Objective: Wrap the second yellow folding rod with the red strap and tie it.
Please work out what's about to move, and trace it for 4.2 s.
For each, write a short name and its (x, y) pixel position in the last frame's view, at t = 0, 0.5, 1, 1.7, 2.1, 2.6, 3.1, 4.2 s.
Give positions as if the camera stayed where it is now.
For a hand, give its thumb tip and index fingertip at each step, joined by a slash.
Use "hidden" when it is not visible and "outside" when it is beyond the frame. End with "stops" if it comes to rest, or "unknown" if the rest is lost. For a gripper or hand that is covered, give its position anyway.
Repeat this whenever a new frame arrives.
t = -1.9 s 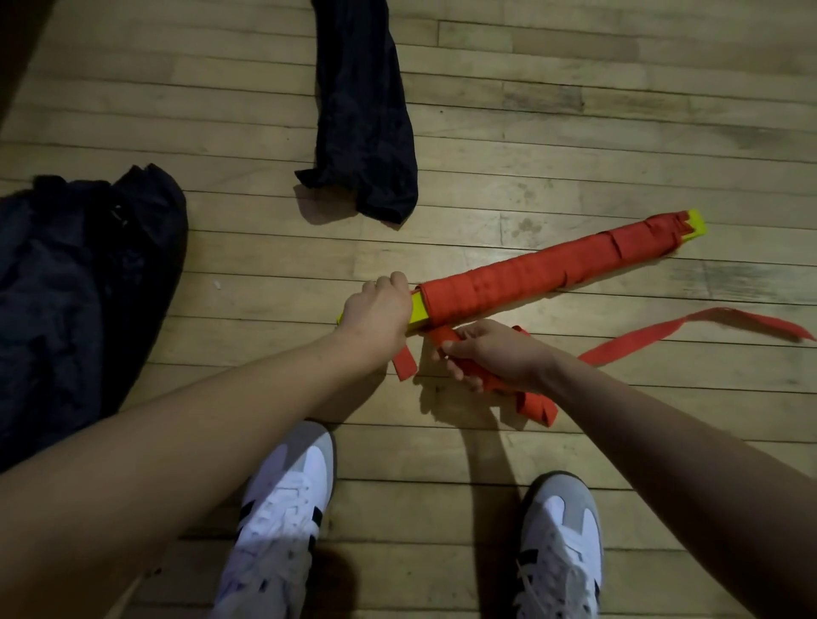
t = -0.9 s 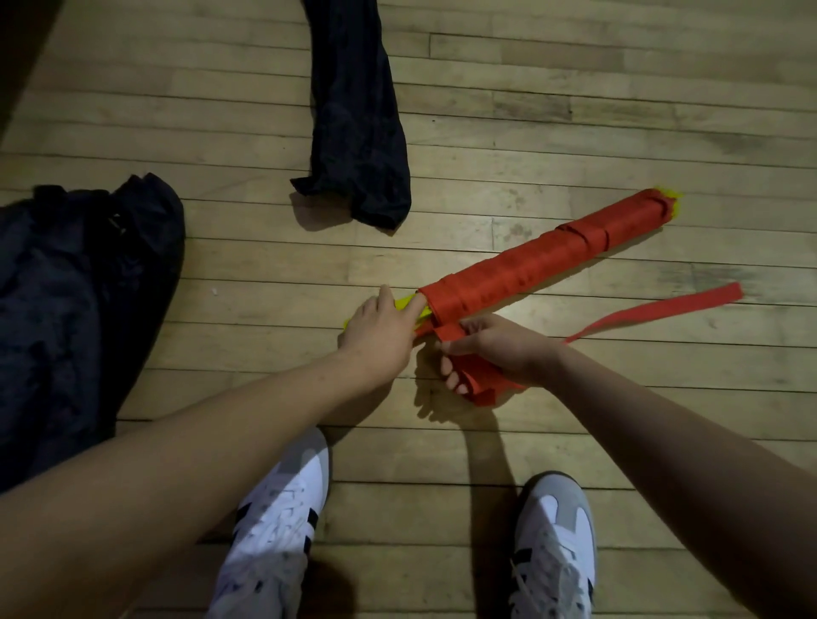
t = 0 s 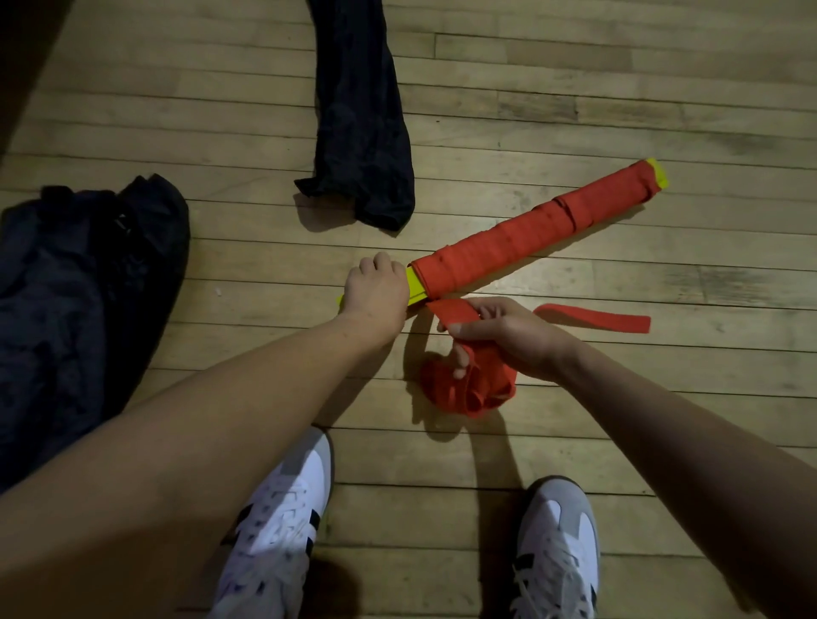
yellow folding rod wrapped in red: (508, 243) (512, 249) (519, 263) (528, 285) (518, 246) (514, 229) (513, 257) (515, 240)
red strap: (472, 380) (449, 374) (446, 368) (446, 381) (446, 371) (443, 360) (445, 374) (445, 366)
left hand: (397, 303)/(386, 263) (413, 310)/(397, 279) (402, 300)/(388, 262) (413, 340)/(407, 297) (401, 295)/(393, 260) (397, 280)/(395, 245) (407, 328)/(406, 290) (395, 304)/(412, 259)
right hand: (444, 334)/(438, 332) (435, 326)/(431, 349) (435, 329)/(433, 352) (446, 343)/(444, 361) (442, 320)/(436, 334) (421, 323)/(425, 323) (439, 343)/(444, 350) (441, 318)/(446, 330)

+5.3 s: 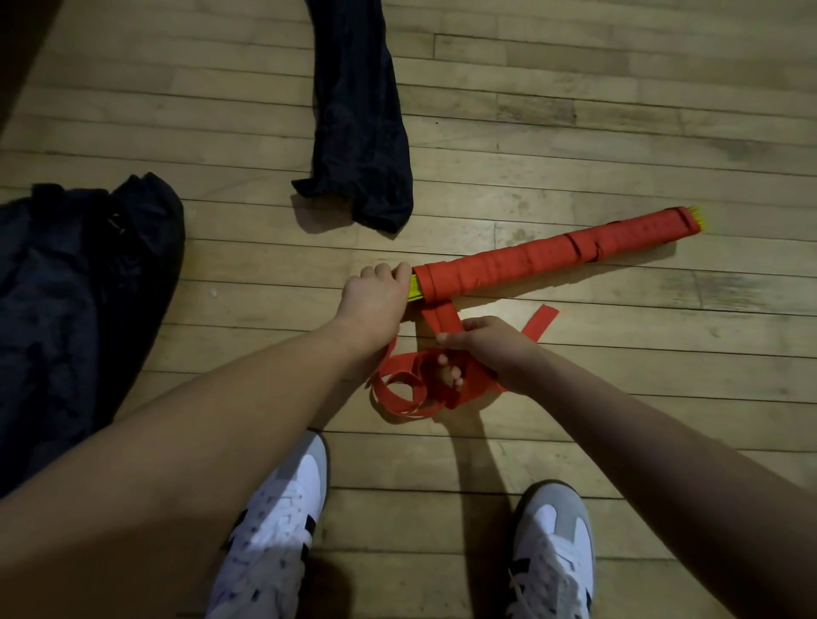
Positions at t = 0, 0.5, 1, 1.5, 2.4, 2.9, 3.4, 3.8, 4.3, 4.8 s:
yellow folding rod wrapped in red: (525, 260) (537, 285) (519, 234) (524, 264) (524, 236) (521, 237) (527, 252) (527, 260) (532, 269) (535, 265)
left hand: (390, 299)/(395, 263) (402, 334)/(411, 293) (387, 284)/(389, 220) (411, 325)/(416, 281) (395, 286)/(399, 237) (413, 280)/(399, 248) (406, 293)/(392, 241) (410, 324)/(407, 274) (415, 320)/(413, 270) (397, 304)/(400, 272)
right hand: (436, 341)/(439, 347) (447, 353)/(440, 362) (443, 314)/(438, 331) (449, 333)/(434, 340) (446, 312)/(443, 322) (445, 322)/(441, 325) (435, 330)/(438, 339) (431, 339)/(431, 346) (441, 333)/(441, 344) (447, 327)/(442, 340)

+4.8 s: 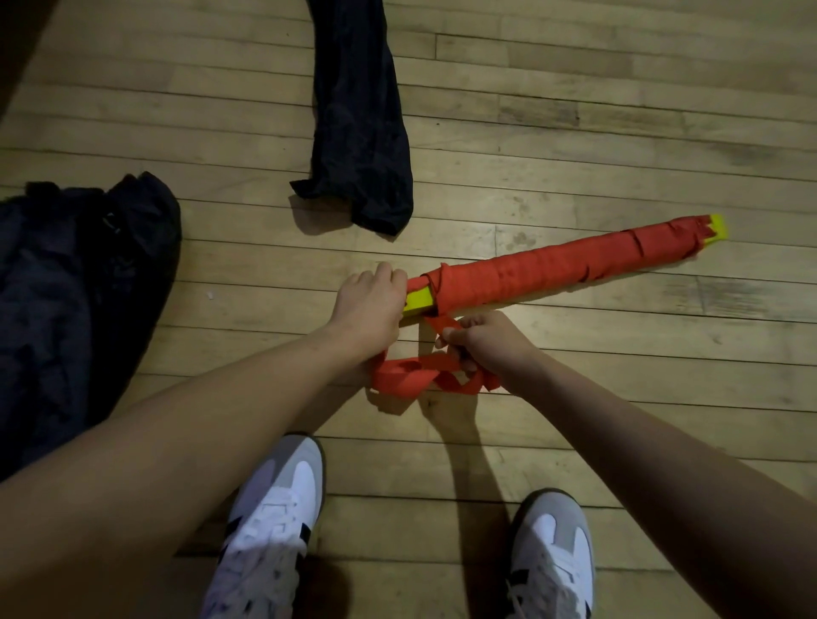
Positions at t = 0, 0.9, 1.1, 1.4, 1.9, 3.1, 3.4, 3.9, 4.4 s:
yellow folding rod wrapped in red: (536, 269) (545, 298) (544, 297) (538, 277) (516, 237) (524, 253) (535, 278) (546, 281) (542, 292)
red strap: (434, 370) (441, 372) (439, 371) (433, 362) (436, 351) (440, 357) (440, 365) (441, 356) (450, 360)
left hand: (396, 307)/(399, 275) (421, 332)/(418, 294) (417, 334)/(413, 294) (408, 319)/(404, 289) (401, 298)/(391, 269) (390, 299)/(393, 266) (407, 342)/(414, 300) (397, 313)/(406, 264) (413, 321)/(411, 284)
right hand: (446, 332)/(441, 345) (454, 338)/(449, 350) (453, 335)/(448, 345) (452, 316)/(447, 326) (451, 303)/(446, 313) (444, 320)/(443, 330) (451, 324)/(447, 332) (452, 311)/(453, 324) (451, 321)/(450, 334)

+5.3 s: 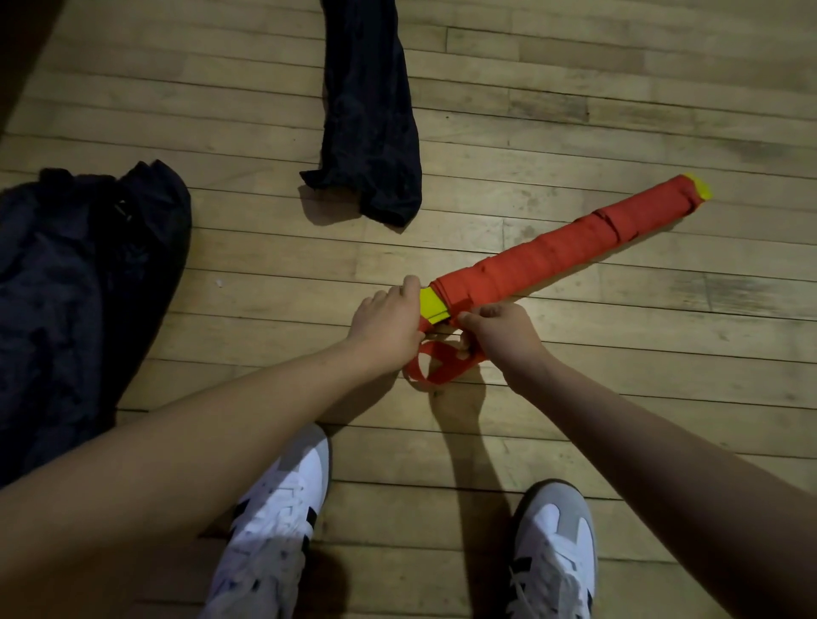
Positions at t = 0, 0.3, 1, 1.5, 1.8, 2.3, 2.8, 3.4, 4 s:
yellow folding rod wrapped in red: (537, 259) (537, 253) (546, 273) (544, 262) (558, 282) (566, 284) (566, 307) (563, 299) (532, 226)
red strap: (447, 361) (448, 358) (453, 363) (443, 362) (450, 371) (442, 357) (454, 349) (460, 348) (468, 319)
left hand: (422, 324)/(415, 285) (421, 328)/(406, 288) (429, 333)/(425, 286) (415, 300)/(412, 268) (422, 328)/(427, 302) (412, 303)/(417, 257) (422, 330)/(427, 297) (419, 311)/(416, 280) (406, 274)/(396, 237)
right hand: (463, 317)/(459, 331) (467, 324)/(463, 337) (457, 317)/(460, 336) (443, 321)/(443, 340) (454, 318)/(460, 338) (448, 308)/(445, 326) (448, 305)/(444, 316) (457, 298)/(450, 307) (453, 269)/(447, 278)

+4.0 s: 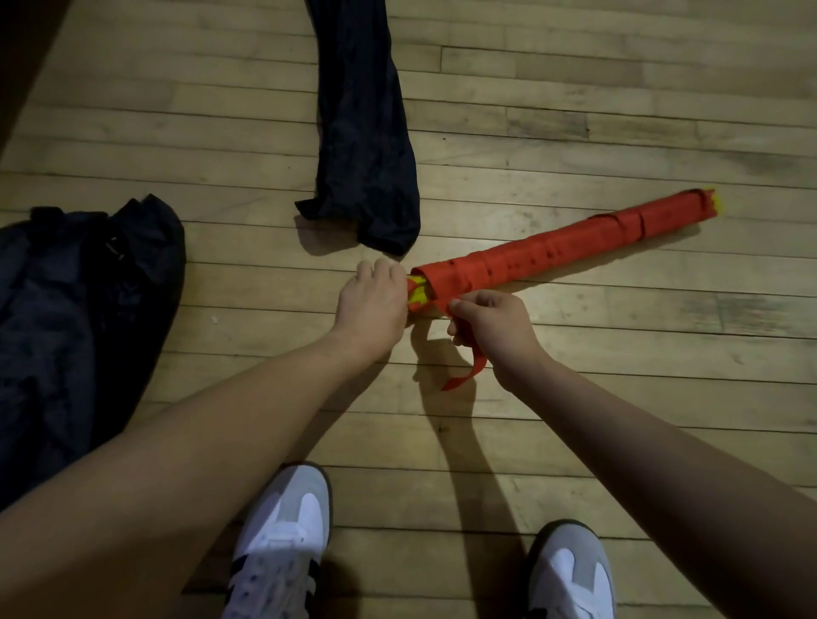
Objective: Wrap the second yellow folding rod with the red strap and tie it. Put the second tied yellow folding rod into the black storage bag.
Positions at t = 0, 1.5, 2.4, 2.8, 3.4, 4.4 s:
yellow folding rod wrapped in red: (535, 254) (551, 274) (551, 285) (565, 301) (565, 301) (547, 311)
red strap: (472, 355) (463, 382) (483, 378) (479, 377) (442, 324) (528, 313)
left hand: (406, 305)/(395, 268) (433, 346)/(423, 302) (428, 346)/(427, 315) (420, 367)/(425, 337) (426, 365)/(419, 316) (366, 338)/(362, 302)
right hand: (455, 303)/(449, 312) (455, 362)/(454, 376) (470, 357)/(468, 369) (460, 362)/(458, 376) (452, 341)/(439, 314) (381, 338)/(394, 300)

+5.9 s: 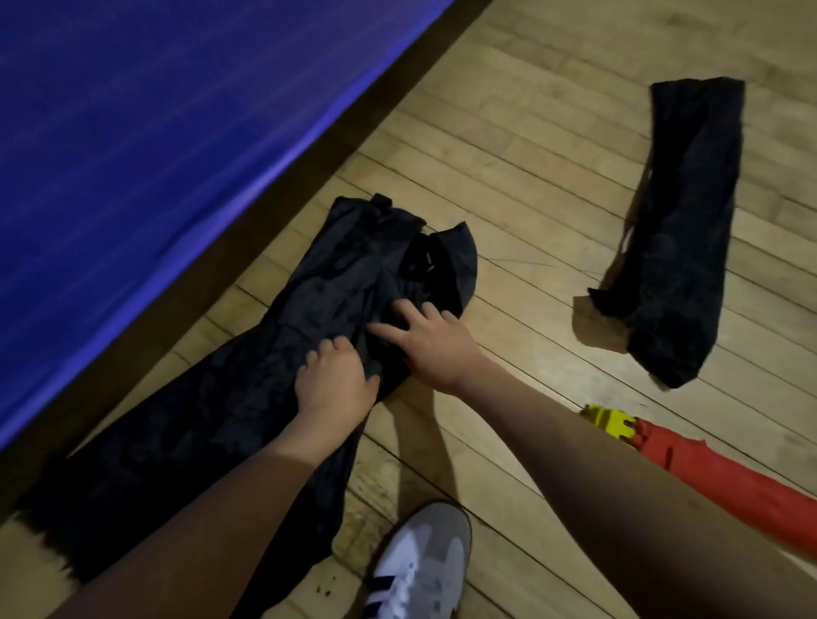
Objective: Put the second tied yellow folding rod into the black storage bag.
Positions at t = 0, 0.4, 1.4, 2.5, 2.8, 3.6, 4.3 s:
yellow folding rod wrapped in red: (760, 500) (760, 500) (760, 500) (760, 500) (760, 500) (791, 533) (776, 555)
red strap: (760, 500) (760, 500) (760, 500) (760, 500) (760, 500) (801, 537) (787, 560)
narrow black storage bag: (325, 440) (365, 422) (543, 333) (579, 326) (591, 321) (626, 319) (630, 320)
left hand: (373, 366)/(343, 344) (410, 331)/(401, 332) (555, 239)/(543, 232) (539, 387)/(550, 373) (563, 404)/(610, 385) (594, 360)/(645, 323) (635, 404)/(697, 362)
right hand: (402, 344)/(370, 313) (439, 350)/(419, 312) (592, 300)/(583, 271) (618, 412)/(608, 395) (667, 366)/(651, 353) (644, 493)/(636, 431) (641, 452)/(672, 413)

